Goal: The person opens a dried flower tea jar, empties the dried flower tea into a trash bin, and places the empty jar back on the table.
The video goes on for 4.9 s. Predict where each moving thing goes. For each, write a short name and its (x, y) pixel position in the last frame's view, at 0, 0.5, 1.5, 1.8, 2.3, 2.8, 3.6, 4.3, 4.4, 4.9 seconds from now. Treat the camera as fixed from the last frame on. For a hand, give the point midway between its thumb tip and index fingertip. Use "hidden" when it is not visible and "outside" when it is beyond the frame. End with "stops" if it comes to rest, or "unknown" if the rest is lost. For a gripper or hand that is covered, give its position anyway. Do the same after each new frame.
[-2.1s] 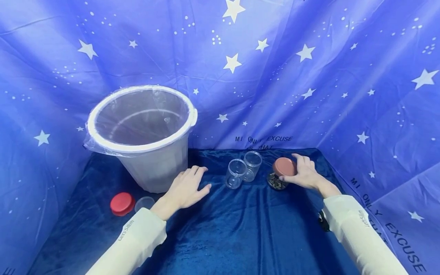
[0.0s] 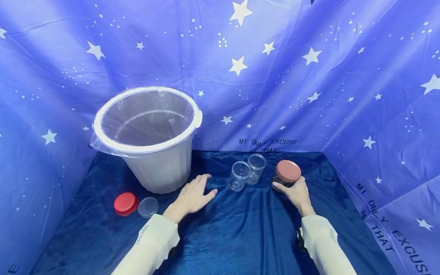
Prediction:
clear jar of dried flower tea: (283, 180) (283, 181) (287, 188) (285, 185) (276, 177) (268, 171) (250, 180) (243, 191) (242, 193) (238, 202)
salmon-pink jar lid: (288, 170) (287, 171) (281, 177) (279, 175) (267, 168) (257, 164) (235, 174) (228, 185) (227, 186) (226, 198)
left hand: (218, 183) (220, 183) (217, 182) (218, 183) (219, 180) (223, 177) (237, 175) (238, 183) (240, 184) (239, 196)
right hand: (291, 180) (293, 182) (293, 186) (289, 183) (279, 175) (270, 171) (251, 179) (242, 190) (241, 190) (234, 202)

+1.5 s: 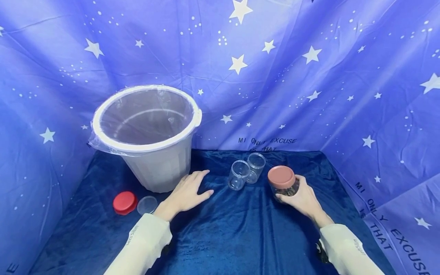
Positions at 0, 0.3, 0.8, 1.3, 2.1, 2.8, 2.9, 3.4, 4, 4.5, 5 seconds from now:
clear jar of dried flower tea: (287, 187) (285, 184) (276, 175) (268, 170) (249, 179) (243, 190) (242, 191) (237, 201) (232, 201) (234, 210) (234, 212)
salmon-pink jar lid: (281, 176) (278, 173) (267, 166) (257, 163) (235, 172) (228, 183) (227, 184) (224, 196) (221, 192) (220, 209) (220, 211)
left hand: (217, 182) (218, 183) (219, 179) (223, 176) (237, 174) (238, 182) (240, 183) (239, 195) (233, 189) (236, 207) (235, 213)
right hand: (292, 185) (289, 182) (278, 174) (270, 170) (251, 178) (242, 189) (241, 189) (234, 201) (231, 205) (234, 213) (233, 216)

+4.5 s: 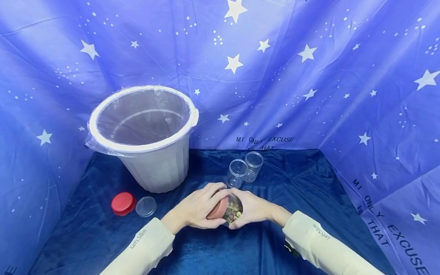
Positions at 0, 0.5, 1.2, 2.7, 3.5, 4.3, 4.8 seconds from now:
clear jar of dried flower tea: (232, 209) (232, 211) (232, 203) (232, 197) (234, 197) stops
salmon-pink jar lid: (218, 208) (218, 210) (220, 200) (219, 192) stops
left hand: (234, 206) (232, 211) (233, 199) (231, 182) (229, 177) (229, 203) (231, 202)
right hand: (232, 212) (230, 214) (228, 210) (232, 199) (233, 198) stops

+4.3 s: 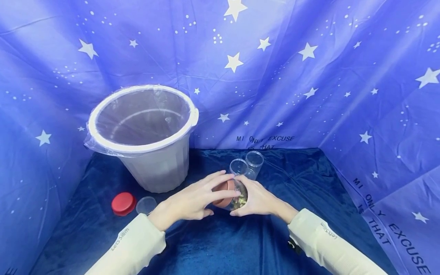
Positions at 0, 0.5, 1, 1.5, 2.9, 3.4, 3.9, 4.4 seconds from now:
left hand: (229, 203) (231, 202) (236, 196) (237, 191) (233, 189) (233, 202) (230, 199) (233, 197)

